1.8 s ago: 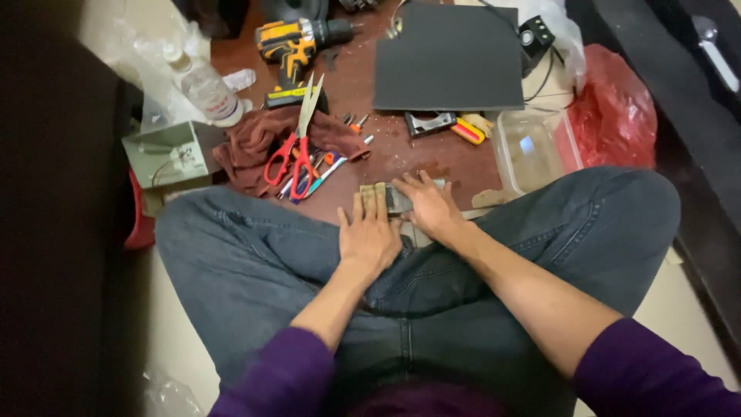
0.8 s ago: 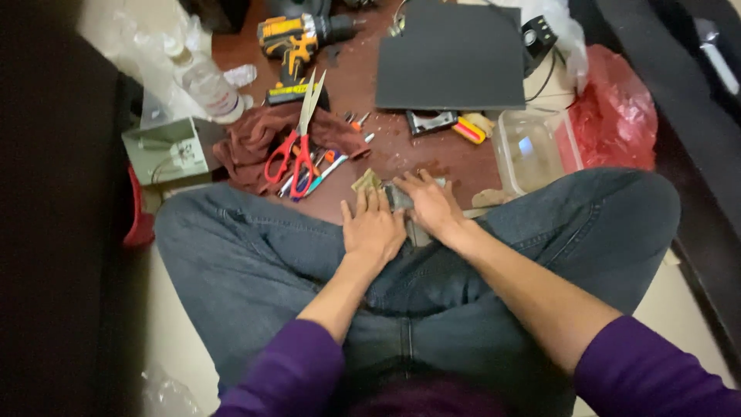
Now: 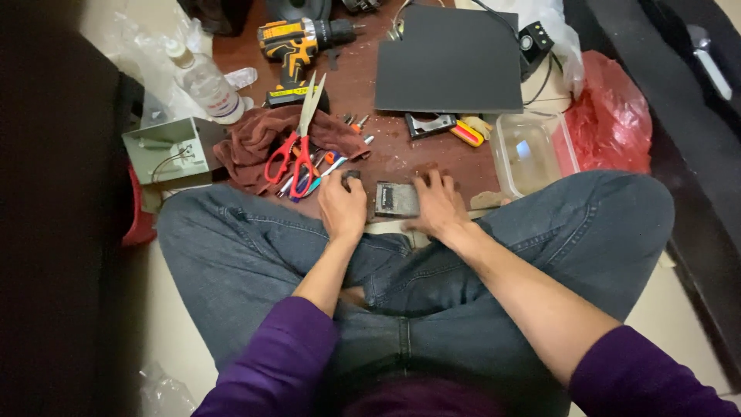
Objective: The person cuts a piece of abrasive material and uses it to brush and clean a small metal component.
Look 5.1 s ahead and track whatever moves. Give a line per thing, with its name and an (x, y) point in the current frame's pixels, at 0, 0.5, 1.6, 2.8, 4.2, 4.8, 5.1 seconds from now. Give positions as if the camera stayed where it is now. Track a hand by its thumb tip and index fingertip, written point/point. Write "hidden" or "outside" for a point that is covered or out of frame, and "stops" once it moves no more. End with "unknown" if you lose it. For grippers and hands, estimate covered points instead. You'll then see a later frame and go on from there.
small grey metal case: (403, 199) (396, 206) (407, 212) (401, 211) stops
left hand: (351, 181)/(350, 176) (348, 179)/(344, 167) (378, 200)/(389, 190) (371, 196)/(382, 190) (373, 201)/(383, 193) stops
right hand: (407, 222)/(415, 182) (403, 218)/(404, 187) (406, 207)/(411, 191) stops

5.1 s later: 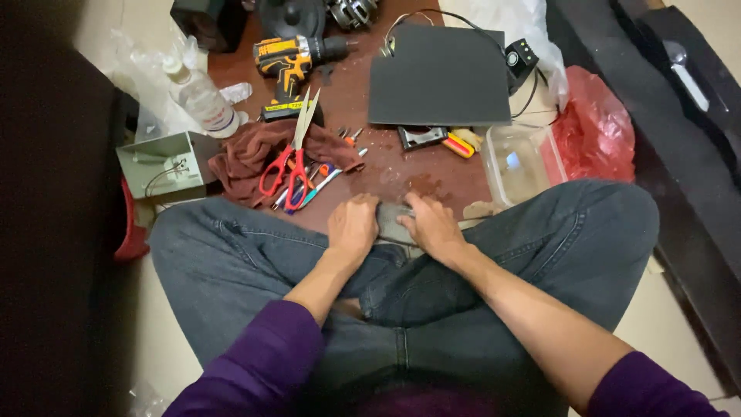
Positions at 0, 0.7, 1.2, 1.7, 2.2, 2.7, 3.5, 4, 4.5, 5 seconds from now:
left hand: (371, 209)/(378, 204) (362, 209)/(367, 210) (367, 209)/(372, 206) (370, 211)/(380, 206) (357, 207)/(365, 203) (367, 217)/(372, 207) (368, 212)/(372, 211) stops

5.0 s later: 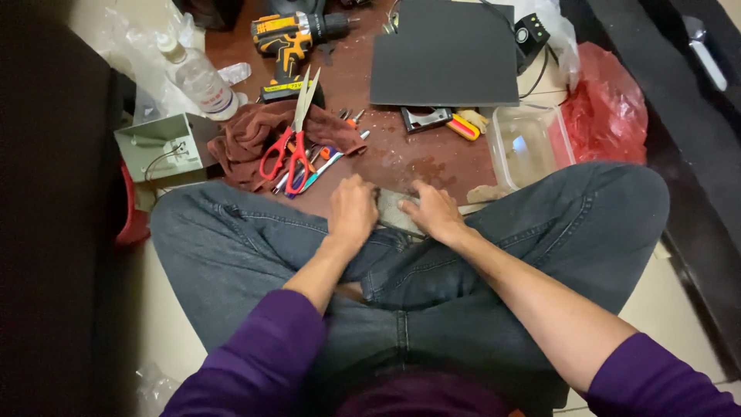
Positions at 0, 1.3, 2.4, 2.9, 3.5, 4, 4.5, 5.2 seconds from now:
small grey metal case: (398, 211) (396, 183) (393, 188) stops
right hand: (402, 205)/(412, 189) (398, 206)/(397, 170) stops

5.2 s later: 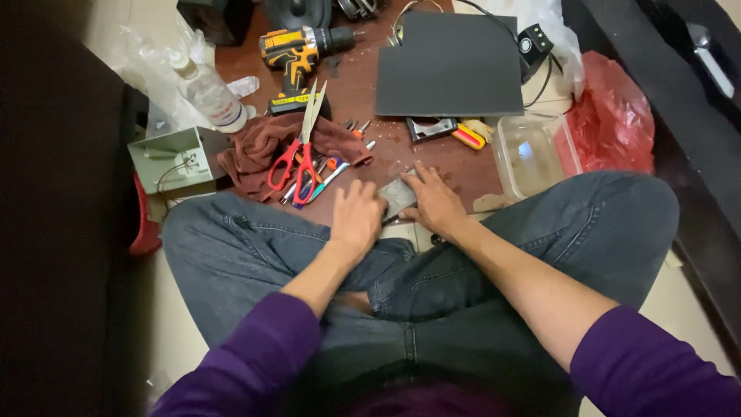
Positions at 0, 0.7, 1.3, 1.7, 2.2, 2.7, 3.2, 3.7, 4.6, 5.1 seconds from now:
small piece of sandpaper: hidden hidden hidden hidden (351, 198) (364, 191) (370, 187) (360, 190) (376, 200) (374, 202)
left hand: (374, 209)/(379, 209) (371, 205)/(376, 206) (368, 203)/(369, 200) (368, 215)/(367, 211) (352, 193)/(353, 193) (369, 194)/(362, 189) (376, 194)/(369, 185) (367, 194)/(362, 187) (380, 221)/(382, 209) (388, 232)/(384, 203)
right hand: (402, 216)/(403, 175) (402, 213)/(403, 174) (401, 213)/(404, 174) (401, 212)/(403, 175) (405, 210)/(420, 174) (404, 209)/(408, 178) (403, 212)/(408, 178) (403, 204)/(410, 174) (404, 210)/(403, 179) (404, 210)/(403, 179)

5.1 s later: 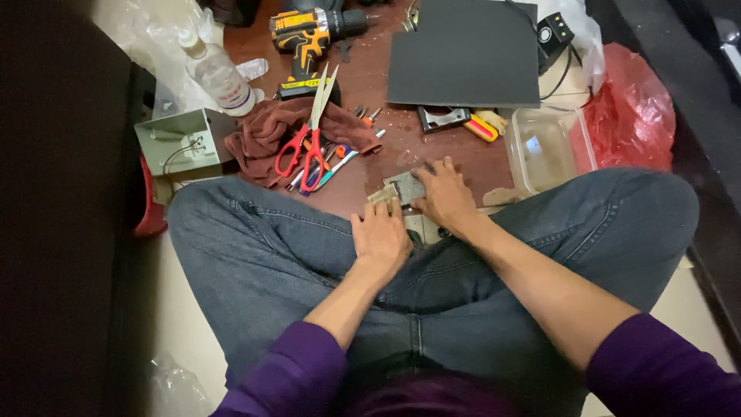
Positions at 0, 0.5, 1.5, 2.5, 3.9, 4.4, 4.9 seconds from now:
small piece of sandpaper: (383, 196) (385, 196) (393, 189) hidden (363, 178) (377, 181) (392, 190)
left hand: (397, 226)/(393, 197) (391, 231)/(391, 210) (389, 205)/(391, 195) (378, 190)/(387, 172) (355, 177)/(352, 171) (370, 183)/(358, 178) (382, 194)/(376, 184)
right hand: (414, 204)/(413, 173) (412, 198)/(417, 172) (418, 208)/(427, 181) (432, 199)/(428, 195) (433, 200)/(438, 180) (395, 205)/(418, 170) (408, 184)/(415, 198)

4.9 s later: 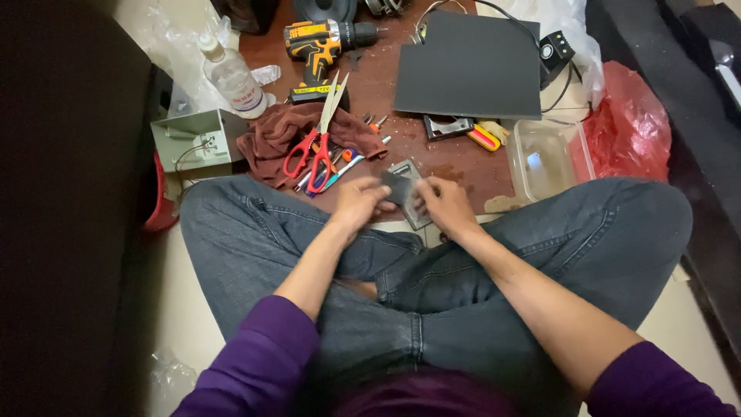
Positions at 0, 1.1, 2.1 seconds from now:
small grey metal case: (415, 197) (426, 180) (421, 189)
small piece of sandpaper: (397, 189) (358, 195) hidden
dark red cloth: (285, 138) (267, 114) (335, 190)
red-handled scissors: (322, 132) (322, 132) (341, 161)
left hand: (387, 193)/(381, 183) (243, 103)/(230, 108) (395, 179)/(396, 169)
right hand: (413, 184)/(419, 199) (439, 163)/(436, 171) (436, 162)/(410, 177)

